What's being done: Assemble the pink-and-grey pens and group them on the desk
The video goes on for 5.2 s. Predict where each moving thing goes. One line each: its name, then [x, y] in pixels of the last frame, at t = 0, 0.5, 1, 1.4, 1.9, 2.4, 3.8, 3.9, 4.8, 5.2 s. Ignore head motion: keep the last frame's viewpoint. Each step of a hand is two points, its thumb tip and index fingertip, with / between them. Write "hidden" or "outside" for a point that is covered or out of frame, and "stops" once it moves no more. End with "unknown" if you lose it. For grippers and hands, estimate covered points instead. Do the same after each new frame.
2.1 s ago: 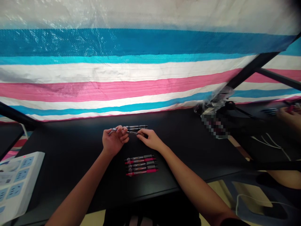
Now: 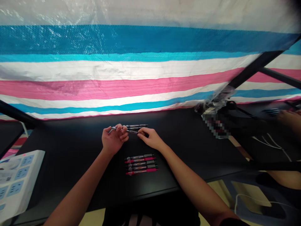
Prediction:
grey-grip clear pen: [126, 131] [126, 130] [135, 128] stops
grey-grip clear pen: [140, 157] [140, 157] [140, 157] [140, 157] [140, 157] [140, 157] [133, 136] [133, 134] [133, 134] [128, 134]
left hand: [113, 127]/[116, 132] [114, 125]/[118, 132] [124, 127]/[124, 126] [126, 132]/[126, 131] [125, 131]/[124, 132] [142, 158]/[138, 154] [133, 137]/[135, 136] [132, 136]/[133, 136] [133, 135]/[133, 137] [132, 134]/[131, 137]
right hand: [138, 135]/[138, 136] [138, 135]/[137, 135] [146, 127]/[144, 126] [147, 131]/[147, 130] [146, 131]/[146, 132] [146, 128]/[147, 131] [139, 134]/[141, 136] [139, 136]/[140, 134] [142, 128]/[142, 127] [152, 120]/[152, 121]

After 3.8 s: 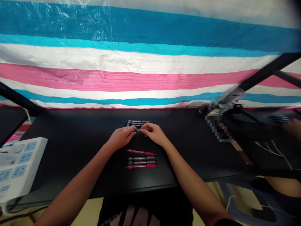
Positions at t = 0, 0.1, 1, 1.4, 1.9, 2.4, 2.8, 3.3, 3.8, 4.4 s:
right hand: [141, 129]/[143, 131] [141, 131]/[141, 130] [145, 123]/[145, 123] [156, 116]/[155, 117] [143, 126]/[143, 125] [147, 122]/[148, 123] [145, 123]/[146, 122] [146, 124]/[148, 124] [145, 125]/[146, 123] [145, 124]/[143, 124]

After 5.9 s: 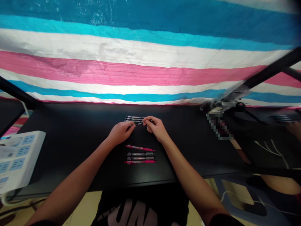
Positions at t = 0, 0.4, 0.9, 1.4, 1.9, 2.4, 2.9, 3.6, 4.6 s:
right hand: [144, 120]/[143, 121] [144, 121]/[142, 121] [143, 122]/[142, 122] [142, 122]/[142, 123] [152, 116]/[148, 114] [153, 115]/[151, 114] [150, 116]/[148, 114] [150, 117]/[147, 116] [146, 118]/[145, 118]

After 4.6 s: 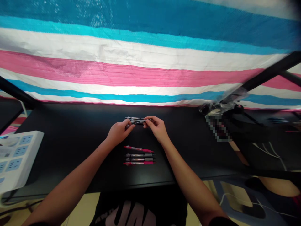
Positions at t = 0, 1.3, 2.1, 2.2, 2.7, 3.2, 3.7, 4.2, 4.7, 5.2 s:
grey-grip clear pen: [132, 124] [133, 118] [134, 119] [135, 118] [135, 118] [136, 119] [136, 121] [135, 125] stops
left hand: [134, 126]/[130, 128] [129, 122]/[130, 117] [129, 121]/[129, 119] [129, 121]/[129, 119] [130, 121]/[130, 119] [131, 122]/[131, 120] [131, 122]/[131, 120] [133, 127]/[134, 126] stops
right hand: [145, 119]/[144, 119] [142, 122]/[141, 124] [141, 124]/[144, 122] [142, 122]/[143, 122] [143, 122]/[143, 121] [145, 120]/[145, 124] [145, 121]/[145, 123] [140, 127]/[141, 124] [142, 125]/[143, 124] [142, 124]/[144, 127]

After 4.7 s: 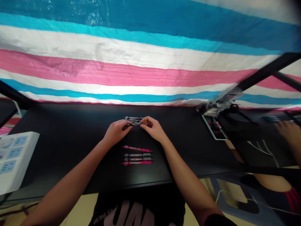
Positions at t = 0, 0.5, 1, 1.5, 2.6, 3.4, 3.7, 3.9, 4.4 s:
grey-grip clear pen: [133, 124] [133, 125] [133, 126] [134, 126] [126, 122] stops
left hand: [131, 127]/[132, 125] [131, 127]/[133, 126] [132, 128]/[133, 127] [132, 127]/[132, 126] [113, 112]/[116, 120] [111, 110]/[116, 119] [111, 110]/[116, 119] [111, 109]/[116, 119] [113, 110]/[117, 119]
right hand: [140, 125]/[141, 124] [140, 123]/[142, 126] [140, 122]/[145, 131] [141, 123]/[144, 130] [136, 129]/[137, 130] [142, 122]/[142, 126] stops

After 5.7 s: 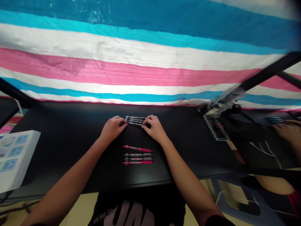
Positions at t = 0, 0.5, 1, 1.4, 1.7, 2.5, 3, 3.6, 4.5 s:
pink-grip clear pen: [138, 149] [138, 149] [136, 143] [133, 136] [132, 127] [133, 130] [132, 129] [132, 128] [129, 126]
left hand: [126, 124]/[126, 125] [140, 150]/[137, 145] [138, 143]/[135, 142] [134, 139]/[135, 136] [132, 128]/[134, 129] [135, 130]/[135, 130] [134, 129]/[133, 130] [134, 128]/[134, 130] [131, 127]/[131, 129]
right hand: [143, 126]/[143, 126] [142, 125]/[142, 126] [143, 122]/[143, 125] [144, 120]/[144, 125] [142, 122]/[144, 129] [139, 127]/[141, 128] [137, 130]/[139, 127] [138, 128]/[138, 128] [153, 114]/[153, 115]

